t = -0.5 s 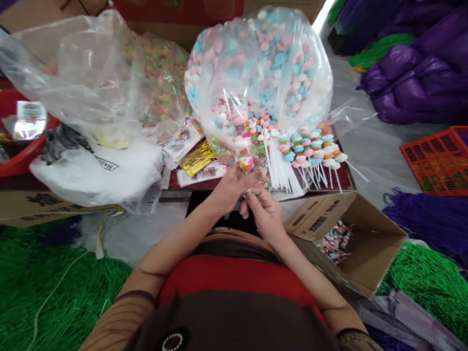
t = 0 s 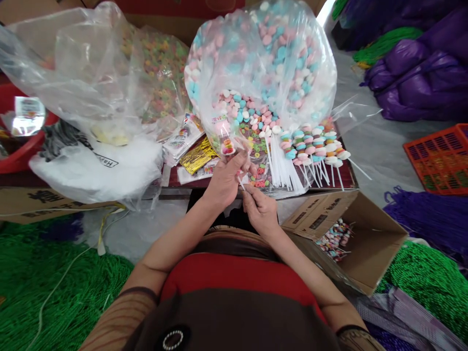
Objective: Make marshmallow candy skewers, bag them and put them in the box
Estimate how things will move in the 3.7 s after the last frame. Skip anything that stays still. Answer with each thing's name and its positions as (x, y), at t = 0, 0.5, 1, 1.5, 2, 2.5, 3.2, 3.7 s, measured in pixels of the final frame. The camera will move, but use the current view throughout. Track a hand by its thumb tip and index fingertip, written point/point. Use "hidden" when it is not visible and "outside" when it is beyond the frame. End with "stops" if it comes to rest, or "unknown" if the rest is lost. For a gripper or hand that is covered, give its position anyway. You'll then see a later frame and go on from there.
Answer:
marshmallow candy skewer in clear printed wrapper: (229, 147) (232, 157) (241, 151) (246, 150) (251, 152) stops
left hand: (253, 147)/(242, 163) (226, 133)/(237, 139) (252, 167)/(249, 158) (256, 170)/(250, 165) (253, 161)/(247, 163) (247, 161)/(243, 171) (250, 162)/(248, 164) (256, 166)/(248, 173)
right hand: (243, 193)/(236, 190) (245, 190)/(239, 184) (245, 190)/(241, 175) (255, 166)/(249, 167) (256, 171)/(250, 176) (255, 169)/(254, 161) (255, 170)/(252, 174) (258, 164)/(257, 161)

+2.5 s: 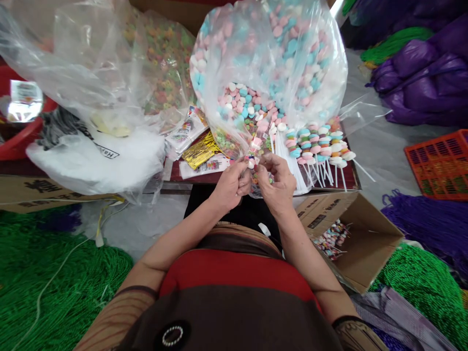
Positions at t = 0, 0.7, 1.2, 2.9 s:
left hand: (252, 157)/(248, 168) (254, 159)/(252, 160) (261, 162)/(252, 170) (251, 161)/(249, 155)
right hand: (260, 166)/(259, 158) (260, 167)/(256, 170) (263, 161)/(261, 157) (251, 171)/(248, 175)

